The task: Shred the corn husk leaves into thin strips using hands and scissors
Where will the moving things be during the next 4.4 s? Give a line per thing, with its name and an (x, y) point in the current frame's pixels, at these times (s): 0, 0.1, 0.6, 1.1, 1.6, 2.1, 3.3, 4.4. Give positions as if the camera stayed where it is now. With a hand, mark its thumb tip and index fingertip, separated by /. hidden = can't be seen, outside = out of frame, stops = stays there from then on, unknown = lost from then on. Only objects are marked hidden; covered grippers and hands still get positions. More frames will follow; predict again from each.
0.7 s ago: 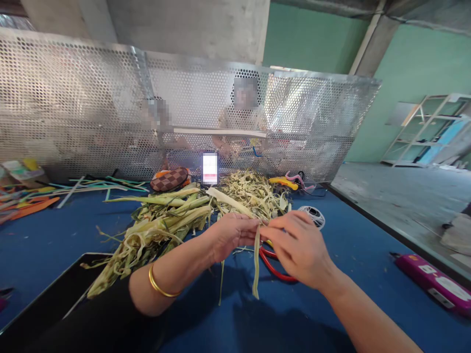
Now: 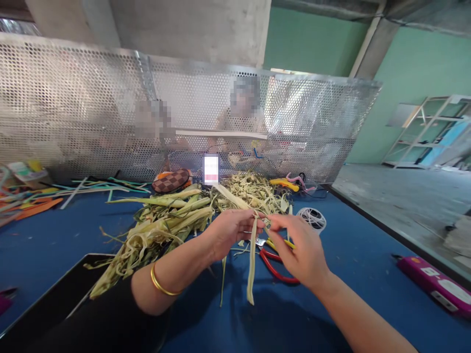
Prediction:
pale green corn husk strips: (256, 218) (257, 218) (259, 229) (268, 245) (267, 250) (270, 256) (257, 230) (260, 225)
left hand: (257, 211)/(264, 218) (257, 211)/(265, 217) (266, 225)/(264, 224) (277, 246)/(271, 252) (276, 261)/(272, 265) (281, 265)/(276, 268) (268, 228)/(265, 232) (264, 218)/(260, 231)
right hand: (272, 231)/(264, 219) (272, 224)/(269, 221) (259, 241)/(267, 254) (266, 226)/(269, 236) (262, 236)/(265, 243) (264, 231)/(273, 244) (259, 250)/(243, 245) (279, 224)/(284, 233)

